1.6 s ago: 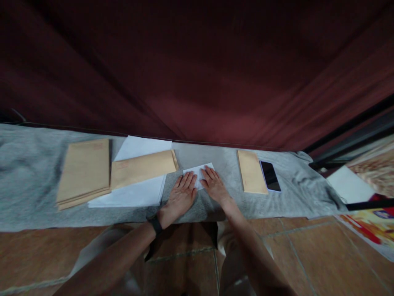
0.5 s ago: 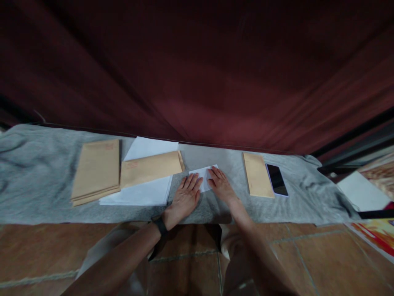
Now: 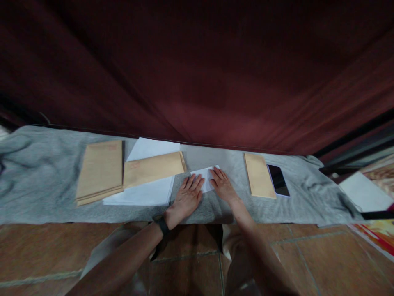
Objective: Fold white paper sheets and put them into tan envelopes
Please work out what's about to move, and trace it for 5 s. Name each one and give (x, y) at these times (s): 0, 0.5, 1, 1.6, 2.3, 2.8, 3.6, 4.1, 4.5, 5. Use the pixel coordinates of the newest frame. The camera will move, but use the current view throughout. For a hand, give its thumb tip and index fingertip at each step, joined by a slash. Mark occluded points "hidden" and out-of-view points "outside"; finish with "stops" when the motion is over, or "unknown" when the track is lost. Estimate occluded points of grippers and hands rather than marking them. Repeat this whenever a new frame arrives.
folded white paper sheet: (206, 179) (206, 179) (206, 179) (207, 179) (210, 180) (210, 180) (210, 180) (209, 179) (212, 179) (229, 161)
tan envelope: (155, 169) (155, 169) (155, 169) (155, 168) (176, 171) (183, 175) (182, 174) (182, 173) (181, 173) (178, 170)
left hand: (201, 192)/(204, 181) (201, 192)/(204, 181) (199, 186)/(200, 172) (171, 177)/(164, 154) (189, 184)/(190, 156) (195, 189)/(200, 163) (189, 186)/(194, 160) unknown
right hand: (212, 181)/(210, 171) (209, 181)/(210, 171) (214, 180)/(219, 168) (215, 180)/(218, 170) (215, 172)/(211, 166) (205, 178)/(204, 182) (214, 172)/(209, 172) (216, 180)/(221, 174) (221, 178)/(220, 176) (238, 166)/(238, 166)

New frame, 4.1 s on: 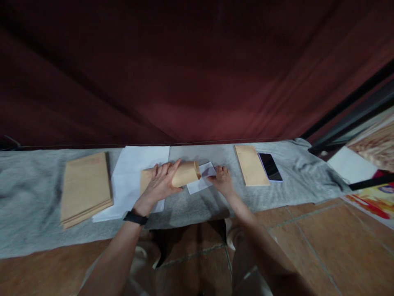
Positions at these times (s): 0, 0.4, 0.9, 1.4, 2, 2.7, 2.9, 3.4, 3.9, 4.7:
folded white paper sheet: (202, 178) (205, 177) (218, 157) (211, 163) (209, 166) (209, 165) (208, 166) (205, 170) (204, 169) hidden
tan envelope: (171, 177) (170, 176) (167, 174) (165, 173) (163, 171) (165, 170) (168, 170) (174, 172) (178, 173) (179, 170)
right hand: (209, 177)/(214, 170) (214, 174)/(214, 173) (228, 160)/(228, 160) (221, 165)/(222, 165) (223, 165)/(220, 167) (219, 165)/(220, 171) (218, 164)/(218, 172) (205, 169)/(207, 178) (199, 172)/(198, 177) (203, 170)/(207, 164)

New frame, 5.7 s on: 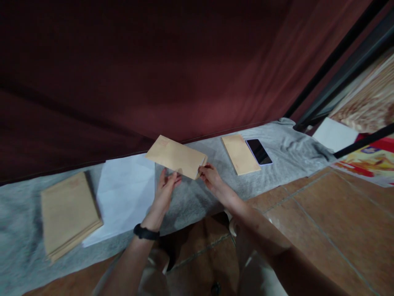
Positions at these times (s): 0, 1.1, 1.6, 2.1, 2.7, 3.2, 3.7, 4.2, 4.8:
tan envelope: (177, 156) (178, 161) (185, 165) stops
left hand: (177, 173)/(172, 167) (186, 182)/(180, 174) unknown
right hand: (198, 169)/(201, 167) (197, 173)/(199, 170) (195, 182)/(198, 182) (201, 177)/(205, 180) (191, 185)/(187, 173) (193, 184)/(189, 172) (188, 186)/(187, 173) (201, 173)/(195, 175) (203, 174)/(199, 176)

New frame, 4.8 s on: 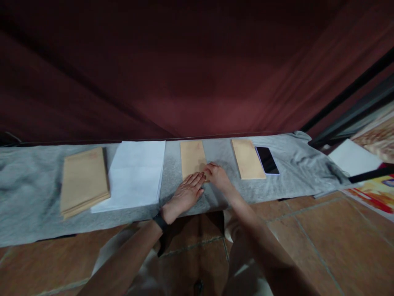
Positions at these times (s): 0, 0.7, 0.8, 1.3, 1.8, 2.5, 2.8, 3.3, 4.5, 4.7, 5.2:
left hand: (203, 190)/(206, 178) (196, 184)/(202, 179) (195, 186)/(202, 179) (199, 188)/(201, 181) (198, 192)/(203, 183) (200, 194)/(203, 184) (200, 192)/(202, 184) (199, 191)/(202, 185) stops
right hand: (207, 171)/(203, 172) (207, 174)/(203, 175) (206, 174)/(202, 175) (193, 172)/(188, 167) (194, 162)/(193, 154) (194, 172)/(192, 163) (198, 174)/(194, 165) (199, 175)/(196, 166) (201, 171)/(197, 163) stops

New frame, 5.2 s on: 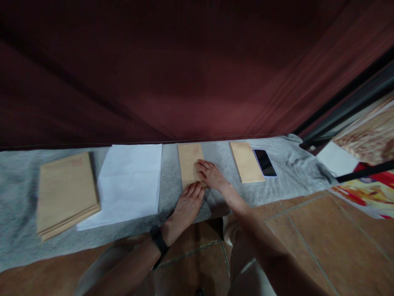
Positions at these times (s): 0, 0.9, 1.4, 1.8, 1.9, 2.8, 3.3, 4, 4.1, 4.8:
left hand: (198, 197)/(205, 190) (196, 192)/(200, 188) (192, 188)/(197, 187) (192, 190)/(198, 185) (192, 191)/(199, 184) (187, 187)/(186, 172) (190, 179)/(188, 165) (199, 161)/(201, 153) (198, 164)/(201, 156) (188, 179)/(183, 168)
right hand: (200, 173)/(195, 165) (203, 180)/(197, 170) (204, 185)/(199, 173) (205, 182)/(199, 172) (204, 181)/(198, 172) (193, 187)/(191, 174) (195, 184)/(195, 171) (195, 182)/(199, 169) stops

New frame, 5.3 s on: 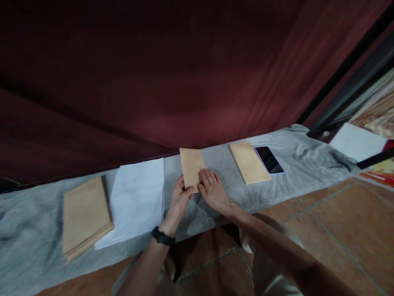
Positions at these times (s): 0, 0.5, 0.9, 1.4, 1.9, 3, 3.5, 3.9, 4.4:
tan envelope: (193, 169) (196, 161) (195, 167) (199, 176) stops
left hand: (194, 189)/(190, 178) (194, 180)/(192, 176) (203, 188)/(196, 177) (197, 198)/(189, 182) (187, 187)/(188, 180) (207, 179)/(210, 169) (213, 196)/(217, 185) (219, 211)/(221, 195) (223, 219)/(219, 198)
right hand: (200, 187)/(200, 173) (205, 173)/(199, 168) (206, 175)/(201, 176) (211, 177)/(208, 169) (198, 195)/(194, 182) (215, 171)/(212, 173) (214, 170)/(212, 172) (207, 178)/(201, 178) (198, 181)/(193, 174)

